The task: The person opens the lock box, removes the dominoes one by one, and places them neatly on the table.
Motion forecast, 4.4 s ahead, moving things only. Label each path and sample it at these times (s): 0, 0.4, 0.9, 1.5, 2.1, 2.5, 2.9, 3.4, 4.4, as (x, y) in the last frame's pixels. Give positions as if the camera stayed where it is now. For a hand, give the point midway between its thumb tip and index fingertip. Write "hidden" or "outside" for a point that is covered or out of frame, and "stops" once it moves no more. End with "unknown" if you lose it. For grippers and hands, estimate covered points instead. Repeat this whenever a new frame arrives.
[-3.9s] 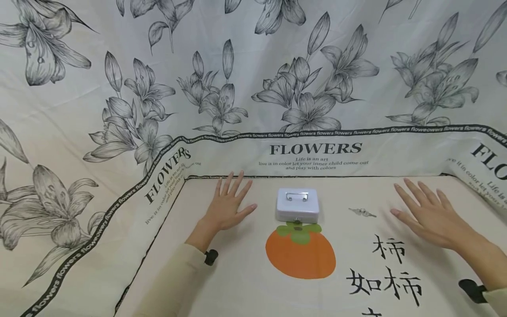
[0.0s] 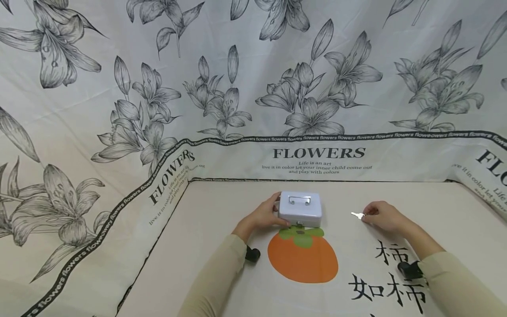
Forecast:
small silver keys on a ring: (360, 216) (360, 216) (360, 216) (358, 212) (353, 212) (346, 214) (336, 215) (328, 217) (312, 220)
right hand: (369, 216) (369, 216) (368, 218) (366, 216) (362, 216) (355, 218) (345, 218) (335, 221) (321, 226)

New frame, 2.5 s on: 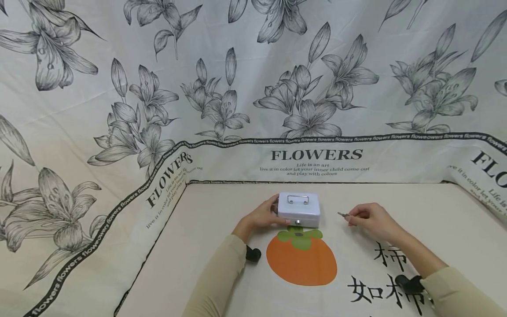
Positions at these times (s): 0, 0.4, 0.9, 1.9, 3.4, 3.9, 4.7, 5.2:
small silver keys on a ring: (345, 216) (335, 217) (326, 219) (310, 222) (300, 220) stops
right hand: (353, 219) (343, 219) (334, 222) (320, 228) (307, 227) stops

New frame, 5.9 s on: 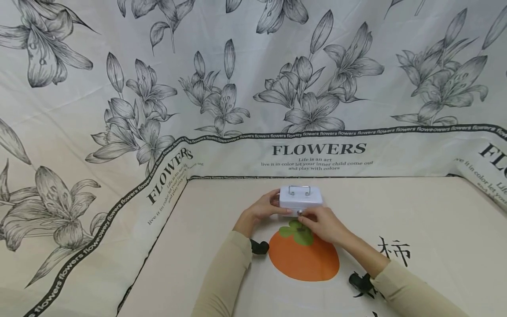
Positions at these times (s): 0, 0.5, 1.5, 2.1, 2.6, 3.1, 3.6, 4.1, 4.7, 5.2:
small silver keys on a ring: (300, 214) (301, 216) (301, 219) (301, 225) stops
right hand: (307, 220) (307, 219) (307, 223) (314, 228) (323, 220) (319, 203) stops

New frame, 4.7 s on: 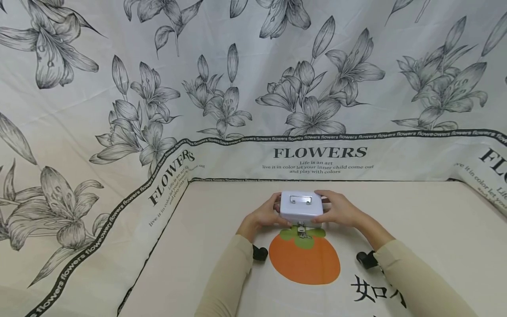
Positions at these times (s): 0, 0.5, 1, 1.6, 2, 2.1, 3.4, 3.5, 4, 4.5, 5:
right hand: (320, 205) (320, 203) (319, 199) (319, 191) (319, 188) (319, 186) (322, 179) (323, 179) (324, 179) stops

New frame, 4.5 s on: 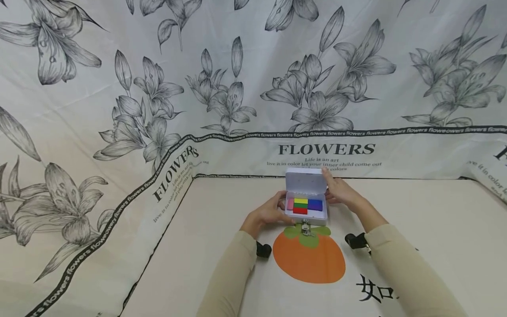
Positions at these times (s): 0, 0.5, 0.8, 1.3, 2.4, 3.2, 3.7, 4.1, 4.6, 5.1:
right hand: (331, 175) (334, 177) (336, 185) (331, 193) (302, 205) (295, 206) (297, 208) (297, 209) (298, 208) (301, 205)

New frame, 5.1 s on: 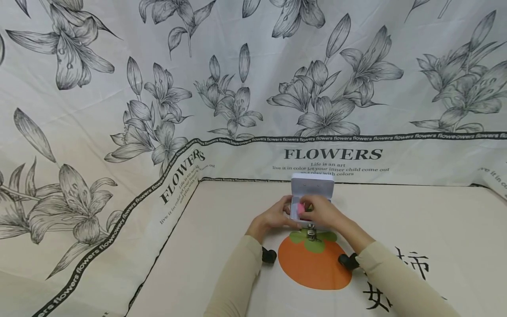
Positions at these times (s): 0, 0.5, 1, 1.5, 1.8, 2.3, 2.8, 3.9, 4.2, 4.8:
pink domino: (301, 209) (309, 208) (318, 208) (324, 208) (330, 208) (340, 209) (340, 212) stops
right hand: (307, 209) (314, 211) (323, 210) (328, 210) (333, 210) (344, 210) stops

